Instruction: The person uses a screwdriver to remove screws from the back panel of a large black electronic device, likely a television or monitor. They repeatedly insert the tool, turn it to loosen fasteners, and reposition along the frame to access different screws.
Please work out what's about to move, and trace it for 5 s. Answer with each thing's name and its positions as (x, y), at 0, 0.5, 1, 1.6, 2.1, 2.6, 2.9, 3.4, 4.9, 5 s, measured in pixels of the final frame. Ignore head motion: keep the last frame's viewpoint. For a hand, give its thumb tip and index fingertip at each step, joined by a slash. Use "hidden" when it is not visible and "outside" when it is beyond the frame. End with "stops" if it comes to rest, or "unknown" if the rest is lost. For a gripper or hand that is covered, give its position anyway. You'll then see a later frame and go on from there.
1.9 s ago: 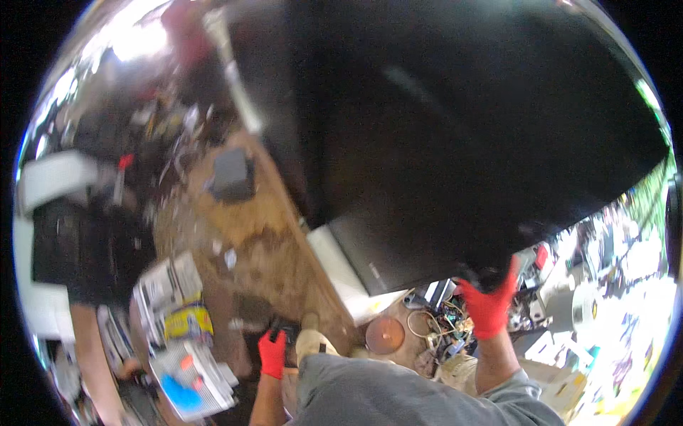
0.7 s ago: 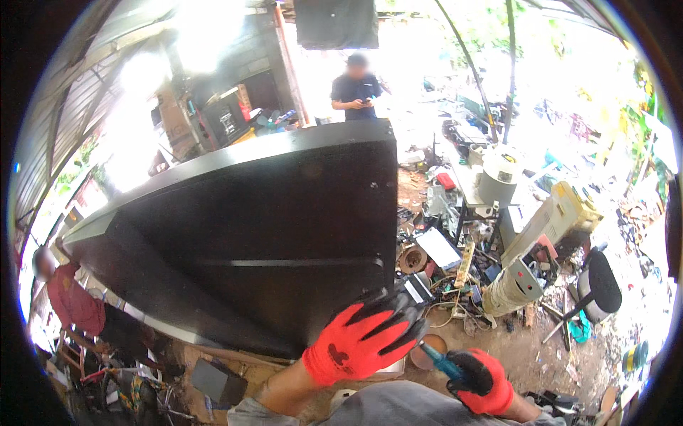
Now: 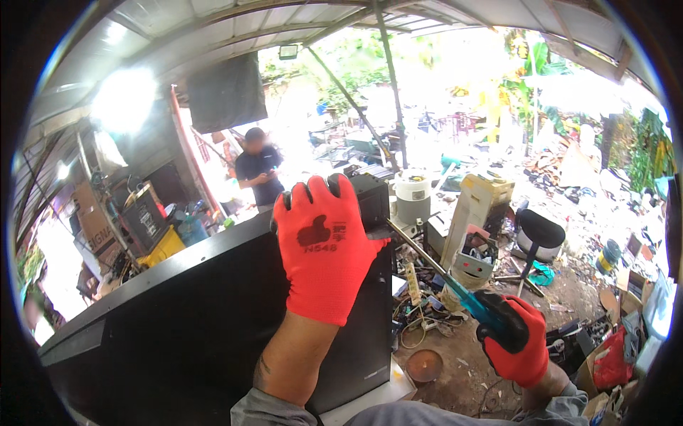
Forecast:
blue-handled screwdriver: (465, 296) (464, 299) (466, 298) (463, 286) (459, 279) (457, 270) (462, 262) (460, 262) (487, 281) (482, 292)
left hand: (375, 233)/(336, 183) (377, 238)/(339, 184) (377, 235)/(339, 182) (374, 228)/(339, 179) (373, 219)/(338, 194) (371, 213)/(339, 193) (371, 213)/(336, 190) (369, 215)/(344, 188) (446, 275)/(465, 236) (446, 284)/(466, 243)
right hand: (486, 334)/(486, 300) (480, 344)/(480, 306) (485, 344)/(485, 306) (496, 328)/(489, 294) (494, 302)/(481, 324) (487, 304)/(484, 286) (493, 300)/(497, 271) (508, 318)/(499, 262) (506, 350)/(544, 299) (494, 354)/(523, 306)

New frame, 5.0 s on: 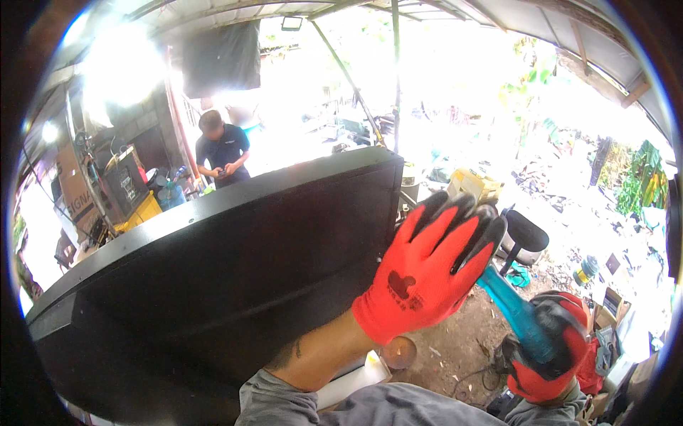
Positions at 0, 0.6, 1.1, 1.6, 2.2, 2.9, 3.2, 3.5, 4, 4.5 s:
blue-handled screwdriver: (497, 288) (503, 277) (499, 278) (498, 280) (493, 280) (487, 277) (491, 274) (496, 272) (486, 272) (473, 290)
left hand: (461, 275)/(488, 236) (463, 278)/(481, 251) (455, 279)/(474, 247) (462, 274)/(479, 246) (466, 271)/(479, 242) (446, 271)/(460, 241) (391, 212)/(402, 187) (391, 202)/(395, 181) (376, 215)/(399, 181) (372, 269)/(381, 247)
right hand: (501, 351)/(535, 306) (500, 347)/(541, 288) (514, 341)/(541, 304) (503, 356)/(536, 300) (509, 344)/(527, 307) (493, 358)/(523, 309) (506, 335)/(536, 301) (520, 328)/(557, 293) (521, 302)/(524, 299) (527, 308)/(520, 302)

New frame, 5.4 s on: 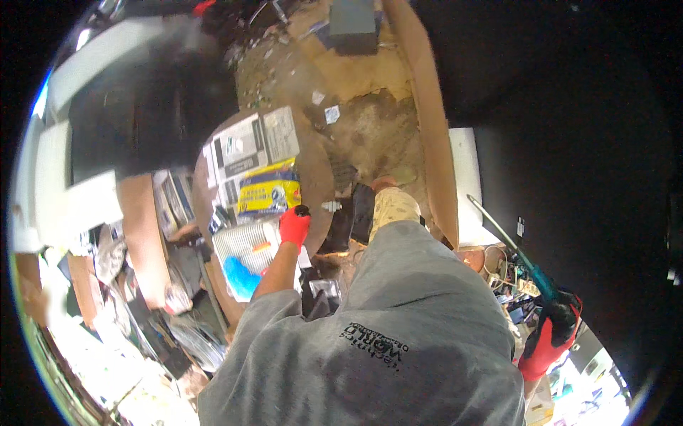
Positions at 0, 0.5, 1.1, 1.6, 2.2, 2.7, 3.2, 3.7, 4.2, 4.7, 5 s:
blue-handled screwdriver: (528, 266) (515, 264) (515, 291) (557, 294) (538, 375) (545, 385) (549, 391) (563, 413) (569, 400) (569, 410) (569, 417)
left hand: (308, 213)/(306, 209) (303, 217)/(301, 218) (279, 213)/(275, 215) (567, 207)/(571, 209) (597, 369)/(590, 373) (606, 375)/(597, 381) (613, 375)/(601, 379) unknown
right hand: (547, 317)/(550, 310) (538, 307)/(539, 299) (520, 328)/(531, 316) (518, 350)/(535, 353) (488, 380)/(506, 396) (499, 391)/(517, 405) (506, 411)/(521, 401) outside/(527, 422) (526, 409)/(544, 425) (533, 418)/outside outside

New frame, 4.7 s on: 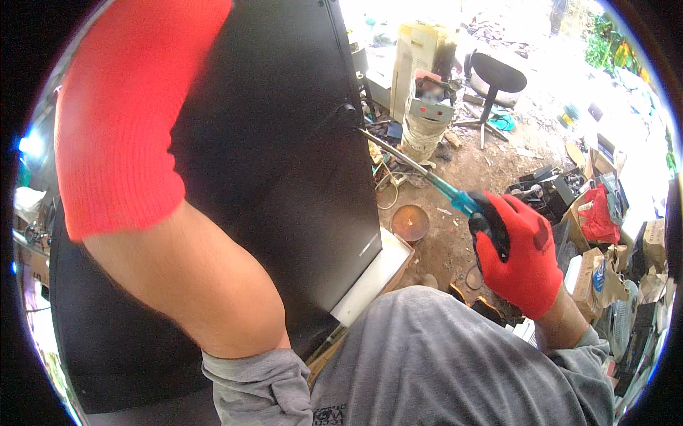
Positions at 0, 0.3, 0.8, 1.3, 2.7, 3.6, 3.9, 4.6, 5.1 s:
blue-handled screwdriver: (446, 190) (450, 184) (452, 196) (453, 202) (447, 201) (459, 203) (454, 201) (448, 209) (473, 238)
left hand: (175, 51)/(174, 20) (417, 198)/(408, 187) (388, 146)/(410, 135) (376, 146)/(396, 133) (375, 149)/(389, 135) (375, 153)/(390, 138) (367, 152)/(378, 134) (361, 150)/(378, 137) (369, 168)/(386, 162)
right hand: (479, 239)/(480, 200) (490, 230)/(487, 202) (510, 251)/(508, 214) (489, 269)/(500, 231) (484, 262)/(496, 238) (501, 258)/(523, 217) (494, 254)/(501, 224) (494, 253)/(487, 229) (508, 261)/(480, 241)

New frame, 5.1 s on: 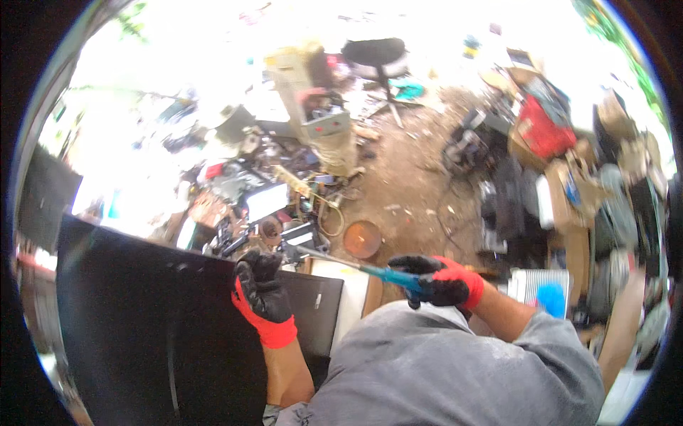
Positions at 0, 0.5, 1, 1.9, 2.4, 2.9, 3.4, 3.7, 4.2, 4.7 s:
blue-handled screwdriver: (376, 273) (432, 345) (461, 372) (461, 339) (339, 314) (312, 292) (305, 287) (302, 285) (297, 288) (293, 282)
left hand: (240, 274)/(252, 258) (397, 297)/(401, 297) (471, 338)/(468, 333) (429, 300)/(437, 295) (276, 296)/(281, 274) (231, 281)/(236, 253) (228, 274)/(235, 248) (227, 274)/(231, 249) (92, 373)/(75, 353) (49, 282)/(61, 306)
right hand: (422, 281)/(390, 266) (438, 370)/(432, 352) (456, 396)/(456, 380) (471, 366)/(467, 346) (387, 349)/(371, 318) (366, 320)/(340, 287) (360, 313)/(334, 286) (356, 313)/(332, 280) (352, 287)/(332, 283) (335, 293)/(323, 282)

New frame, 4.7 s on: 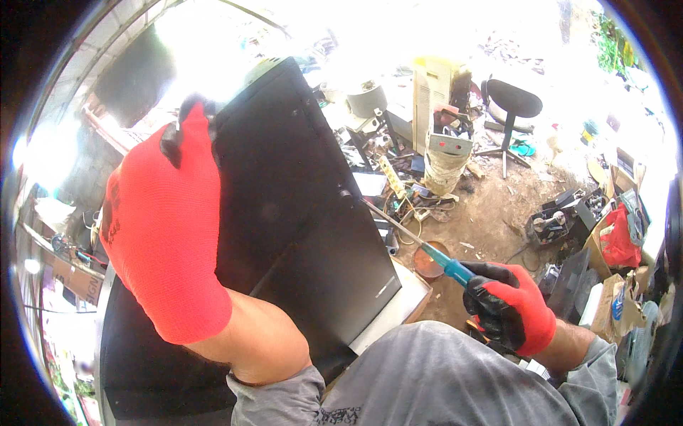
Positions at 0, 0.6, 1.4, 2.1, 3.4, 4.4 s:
blue-handled screwdriver: (440, 259) (443, 247) (450, 261) (453, 261) (450, 263) (535, 344)
left hand: (197, 105)/(173, 145) (217, 205)/(168, 180) (389, 224)/(401, 210) (388, 214)/(407, 200) (376, 214)/(378, 190) (444, 266)/(448, 264)
right hand: (479, 281)/(457, 271) (468, 292)/(471, 256) (489, 310)/(490, 283) (485, 319)/(507, 272) (492, 314)/(507, 277) (546, 364)/(538, 359)

